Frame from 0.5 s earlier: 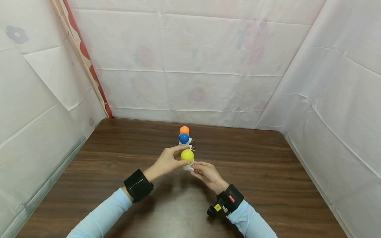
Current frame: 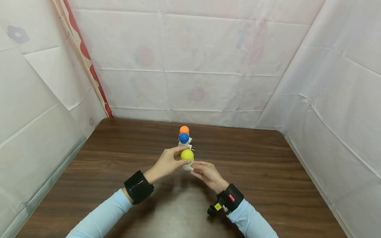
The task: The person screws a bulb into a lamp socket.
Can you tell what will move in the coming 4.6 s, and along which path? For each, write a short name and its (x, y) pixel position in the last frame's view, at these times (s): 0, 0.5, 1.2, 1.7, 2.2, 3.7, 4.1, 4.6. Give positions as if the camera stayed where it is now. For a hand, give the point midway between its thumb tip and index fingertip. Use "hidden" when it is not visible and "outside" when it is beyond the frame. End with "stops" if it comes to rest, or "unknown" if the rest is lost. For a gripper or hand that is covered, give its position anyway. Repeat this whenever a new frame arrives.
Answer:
left hand: (184, 155) (184, 157) (184, 156) (183, 155) (183, 157) (182, 157) (182, 161) (182, 164)

